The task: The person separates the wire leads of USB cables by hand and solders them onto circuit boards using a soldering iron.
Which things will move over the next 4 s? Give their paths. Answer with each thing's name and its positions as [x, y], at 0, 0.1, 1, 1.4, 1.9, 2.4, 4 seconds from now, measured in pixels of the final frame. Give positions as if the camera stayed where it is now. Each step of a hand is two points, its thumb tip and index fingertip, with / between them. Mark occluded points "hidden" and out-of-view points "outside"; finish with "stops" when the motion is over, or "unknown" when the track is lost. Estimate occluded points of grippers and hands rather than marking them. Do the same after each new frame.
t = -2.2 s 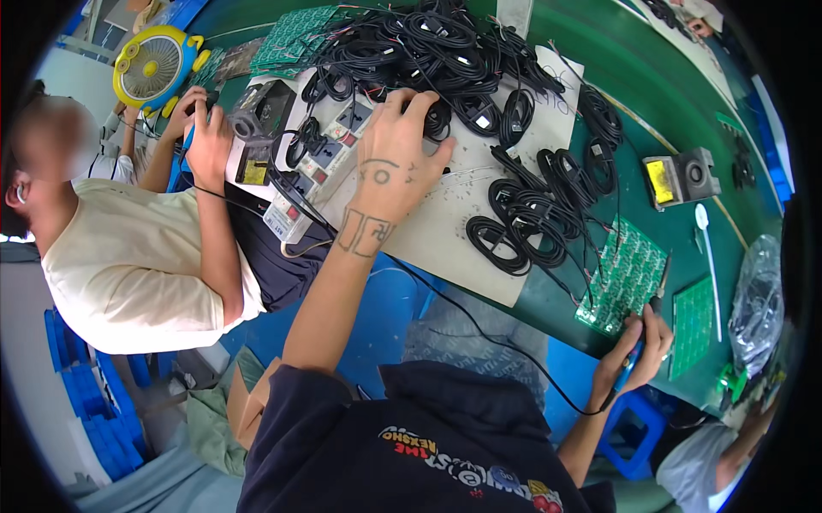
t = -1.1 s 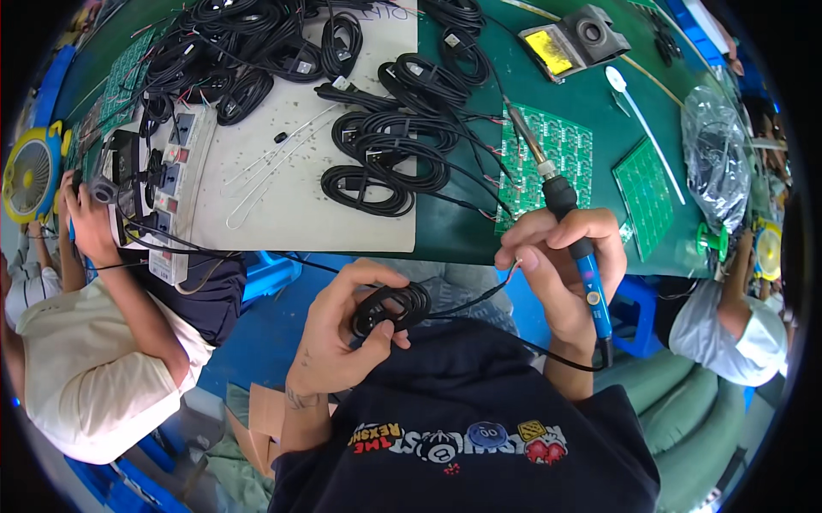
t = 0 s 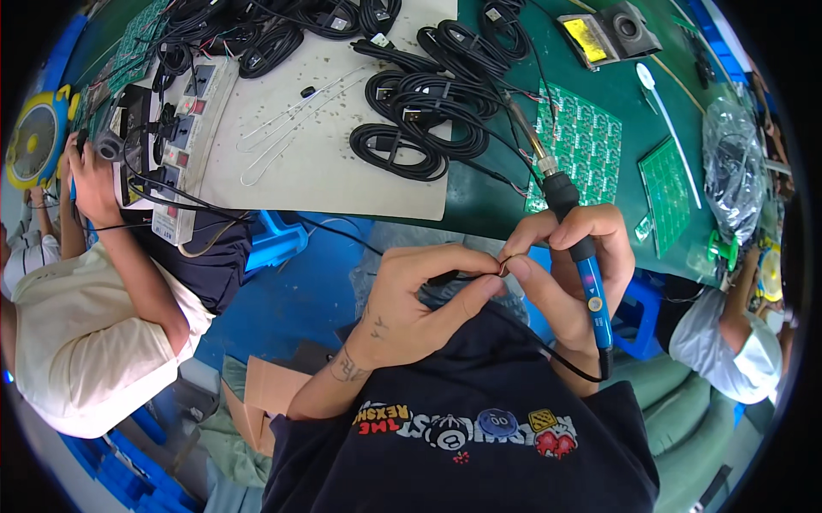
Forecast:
blue soldering iron: [569, 215] [574, 216] [573, 229] [579, 224] [580, 231] [568, 233] [359, 219]
left hand: [492, 295]/[501, 272] [490, 288]/[499, 274] [486, 268]/[487, 245] [484, 277]/[486, 256] [494, 273]/[494, 251] [481, 266]/[479, 245] unknown
right hand: [510, 268]/[560, 234] [516, 266]/[566, 232] [510, 262]/[532, 265] [513, 264]/[545, 256] [507, 268]/[538, 268] [506, 268]/[530, 273] [364, 234]/[332, 204]

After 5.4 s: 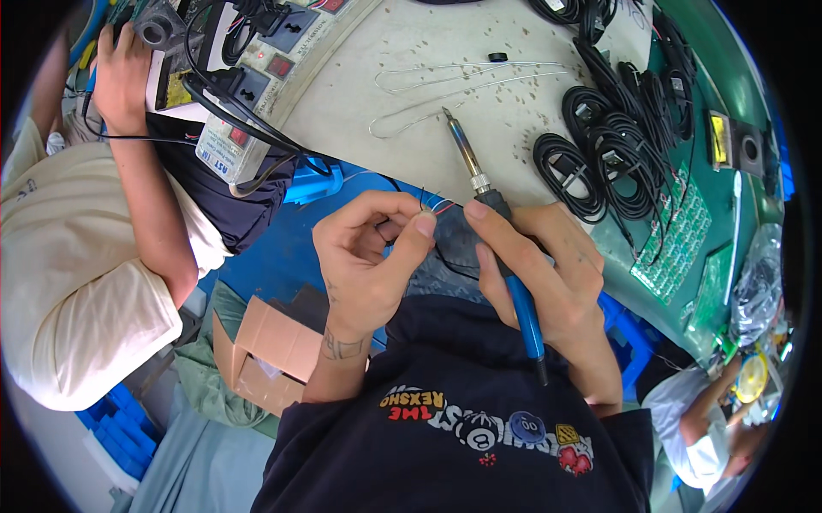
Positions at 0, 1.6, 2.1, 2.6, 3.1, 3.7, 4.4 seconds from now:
blue soldering iron: [498, 228] [646, 316] [671, 335] [647, 337] [646, 338] [639, 338] [636, 339]
coiled black USB cable: [389, 233] [499, 291] [648, 274] [640, 270] [641, 281] hidden hidden
left hand: [430, 226]/[421, 212] [529, 286]/[533, 280] [647, 296]/[649, 300] [632, 270]/[632, 276] stops
right hand: [487, 246]/[474, 211] [619, 317]/[649, 299] [659, 331]/[680, 319] [633, 348]/[647, 331] [631, 352]/[643, 336] [624, 356]/[635, 338] [621, 353]/[631, 337]

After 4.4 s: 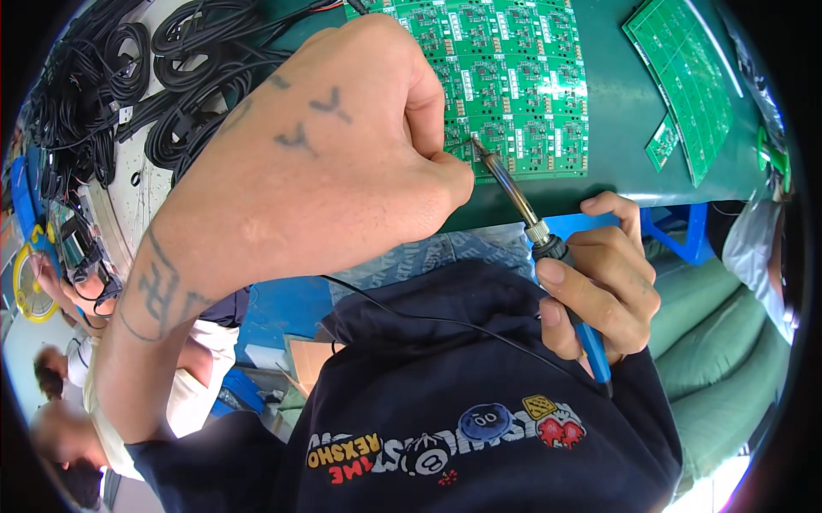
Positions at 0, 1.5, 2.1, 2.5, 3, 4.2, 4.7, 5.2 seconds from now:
blue soldering iron: [554, 259] [572, 247] [585, 244] [614, 170] [548, 147] [598, 270] [554, 267] [552, 266]
coiled black USB cable: hidden [461, 183] [439, 170] [423, 162] [427, 164] [455, 151] [447, 157] [453, 157]
left hand: [416, 179]/[410, 192] [409, 180]/[408, 186] [405, 168]/[431, 155] [441, 162]/[463, 155] [436, 162]/[457, 145] [438, 159]/[454, 158] [436, 161]/[445, 164] [455, 159]/[461, 150]
right hand: [534, 292]/[526, 267] [546, 293]/[544, 261] [559, 288]/[564, 248] [555, 215]/[573, 150] [484, 157]/[512, 138] [573, 329]/[571, 286] [542, 316]/[536, 271] [545, 315]/[535, 269]

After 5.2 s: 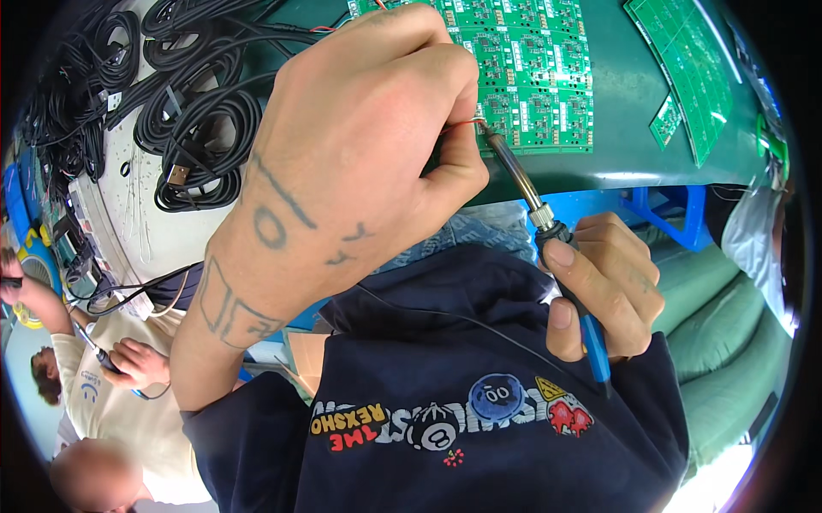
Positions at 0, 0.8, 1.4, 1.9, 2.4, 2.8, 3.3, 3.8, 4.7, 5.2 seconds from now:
blue soldering iron: [556, 244] [579, 142] [544, 130] [645, 210] [566, 250] [554, 251] [555, 252] [592, 244] [564, 254] [556, 251]
coiled black USB cable: [450, 131] [434, 129] [433, 127] [451, 134] [466, 129] [465, 130] [464, 129] [420, 133] [412, 128] [412, 129]
left hand: [452, 133]/[458, 122] [429, 143]/[441, 136] [429, 140]/[438, 130] [435, 139]/[444, 132] [440, 134]/[443, 129] [441, 138]/[444, 132] [442, 132]/[451, 126] [435, 144]/[443, 139] [430, 140]/[440, 142] [429, 136]/[444, 142]
right hand: [549, 296]/[538, 247] [525, 154]/[546, 130] [496, 138]/[505, 118] [599, 235]/[613, 196] [560, 297]/[557, 248] [541, 296]/[535, 250] [542, 296]/[539, 253] [574, 294]/[579, 241] [555, 303]/[548, 259] [551, 294]/[539, 250]

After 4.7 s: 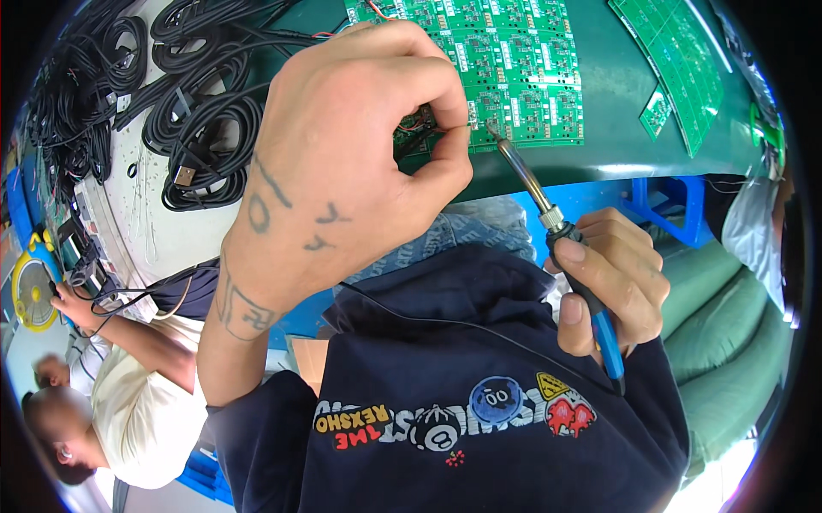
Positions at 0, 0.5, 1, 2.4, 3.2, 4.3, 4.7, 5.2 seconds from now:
blue soldering iron: [565, 244] [558, 241] [557, 241] [630, 177] [609, 142] [610, 80] [622, 74] [623, 80]
coiled black USB cable: [414, 131] [414, 131] [414, 130] [261, 218] [275, 234] [238, 98] stops
coiled black USB cable: [98, 150] [98, 150] [98, 150] [98, 150] [98, 150] [80, 157] [65, 218] [102, 326]
left hand: [432, 138]/[443, 139] [432, 134]/[446, 139] [436, 136]/[447, 138] [429, 124]/[449, 122] [311, 222]/[320, 170] [137, 169]/[121, 151] [91, 202]/[67, 192] [114, 282]/[109, 228]
right hand: [559, 292]/[550, 248] [555, 284]/[541, 241] [553, 287]/[539, 243] [591, 212]/[605, 155] [580, 167]/[579, 135] [573, 90]/[563, 49] [581, 86]/[562, 47] [591, 89]/[573, 54]

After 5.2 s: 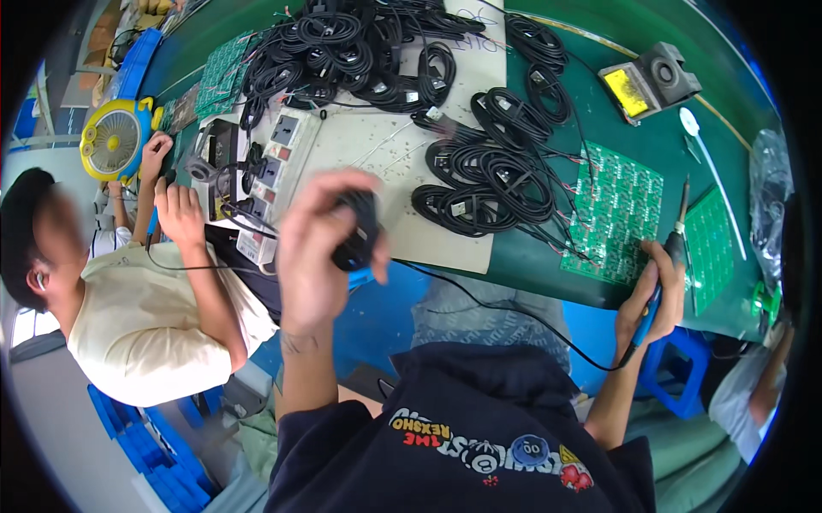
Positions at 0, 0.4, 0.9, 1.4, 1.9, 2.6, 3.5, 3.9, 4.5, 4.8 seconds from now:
blue soldering iron: [669, 262] [653, 281] [625, 284] [619, 288] [619, 284] [618, 291] [629, 279] [622, 281] [621, 306] [619, 299]
coiled black USB cable: [356, 231] [489, 323] [521, 328] [517, 330] [516, 335] [514, 334] [518, 320] [518, 322] [517, 309] [515, 315]
left hand: [335, 211]/[361, 174] [478, 312]/[504, 296] [529, 343]/[549, 324] [547, 338]/[553, 326] [551, 344]/[554, 336] [549, 335]/[553, 326] [549, 325]/[555, 307] [551, 328]/[556, 311] [542, 313]/[549, 298] [545, 317]/[547, 302]
right hand: [653, 264]/[652, 244] [616, 303]/[640, 289] [574, 325]/[613, 306] [568, 325]/[600, 304] [563, 333]/[600, 304] [561, 322]/[583, 311] [575, 315]/[613, 294] [565, 315]/[594, 298] [564, 322]/[587, 332] [564, 317]/[593, 315]

